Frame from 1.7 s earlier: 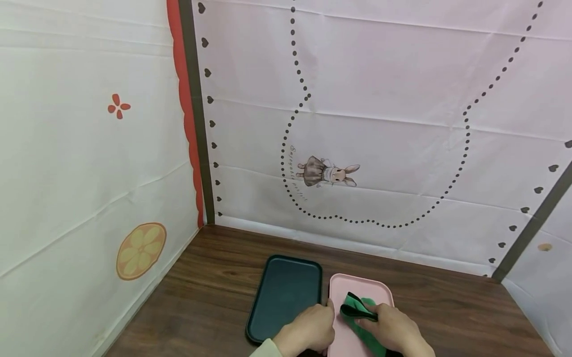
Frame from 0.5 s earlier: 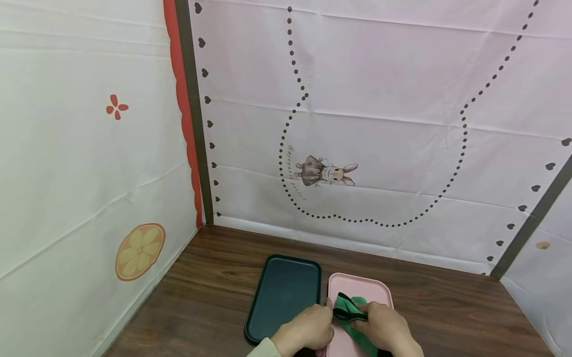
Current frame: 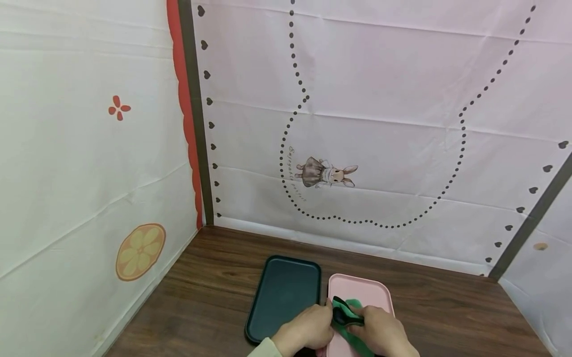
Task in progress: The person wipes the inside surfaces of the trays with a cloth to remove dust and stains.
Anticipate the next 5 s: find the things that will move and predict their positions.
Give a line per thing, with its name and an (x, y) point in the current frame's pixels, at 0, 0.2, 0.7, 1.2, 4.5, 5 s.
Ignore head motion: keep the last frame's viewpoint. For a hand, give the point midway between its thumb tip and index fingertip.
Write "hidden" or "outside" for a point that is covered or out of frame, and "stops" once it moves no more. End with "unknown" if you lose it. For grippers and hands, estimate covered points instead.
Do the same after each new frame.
green cloth with black trim: (349, 317) (347, 320) (347, 326) (348, 330) hidden (376, 342)
right hand: (334, 319) (334, 322) (335, 330) (337, 339) unknown

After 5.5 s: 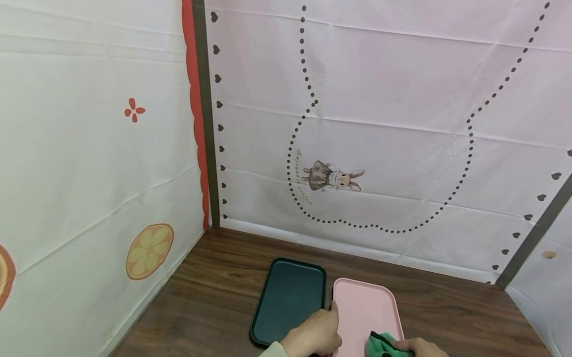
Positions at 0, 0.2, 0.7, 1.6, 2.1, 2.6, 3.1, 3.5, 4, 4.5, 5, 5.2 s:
green cloth with black trim: (383, 346) (384, 345) (386, 343) (386, 336) (386, 330) (385, 323) (384, 317) (384, 313) (383, 312) (382, 307) (381, 303) (380, 302)

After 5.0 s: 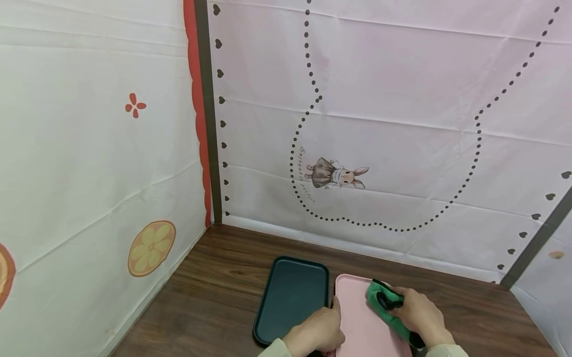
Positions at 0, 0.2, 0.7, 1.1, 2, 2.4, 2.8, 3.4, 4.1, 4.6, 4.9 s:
green cloth with black trim: (384, 302) (383, 301) (382, 297) (381, 295) (372, 292) (367, 291) (362, 291) (354, 288) (348, 286) stops
right hand: (376, 300) (375, 298) (373, 292) (374, 293) (364, 291) (358, 291) (353, 291) (346, 290) (339, 288) stops

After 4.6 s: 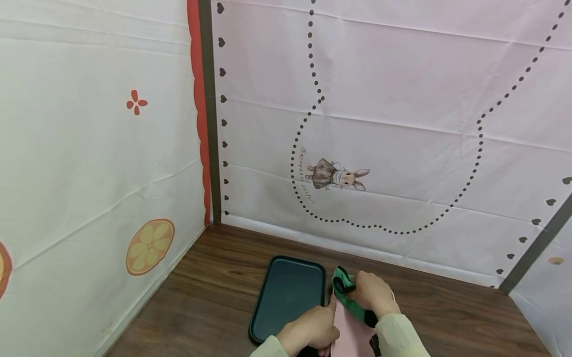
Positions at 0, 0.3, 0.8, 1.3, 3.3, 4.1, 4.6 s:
green cloth with black trim: (345, 289) (343, 290) (342, 293) (343, 294) (347, 317) (348, 324) (349, 324)
right hand: (335, 288) (335, 291) (333, 294) (334, 298) (335, 317) (336, 330) (337, 325)

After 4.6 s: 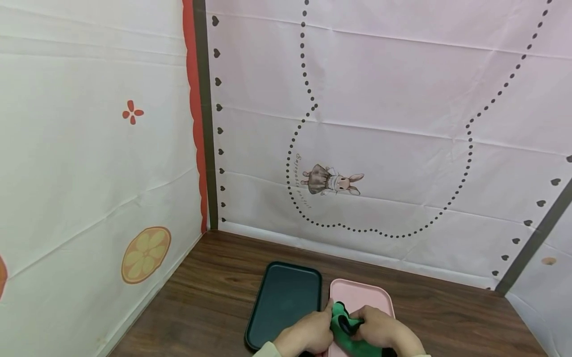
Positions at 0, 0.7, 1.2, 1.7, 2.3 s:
green cloth with black trim: (346, 328) (346, 327) (346, 332) (345, 336) (344, 342)
right hand: (335, 329) (339, 334) (339, 340) unknown

